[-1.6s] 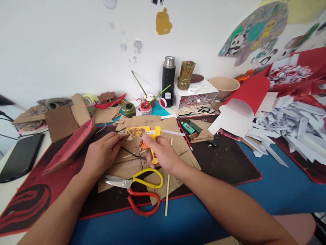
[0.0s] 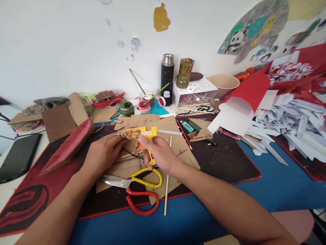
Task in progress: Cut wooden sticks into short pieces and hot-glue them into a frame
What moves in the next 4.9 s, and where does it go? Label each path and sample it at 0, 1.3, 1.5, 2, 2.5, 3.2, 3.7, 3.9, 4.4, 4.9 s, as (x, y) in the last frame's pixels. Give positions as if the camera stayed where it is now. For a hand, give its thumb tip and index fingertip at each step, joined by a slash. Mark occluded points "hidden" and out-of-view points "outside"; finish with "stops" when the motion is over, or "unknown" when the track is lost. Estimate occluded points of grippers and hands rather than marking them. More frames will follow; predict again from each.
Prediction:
left hand: (125, 140)/(126, 141) (125, 140)/(125, 143) (123, 140)/(122, 143) (116, 137)/(116, 132) (127, 140)/(126, 126) (127, 137)/(127, 124) (128, 139)/(129, 129) (129, 139)/(130, 131) (129, 136)/(131, 134) (130, 136)/(131, 135)

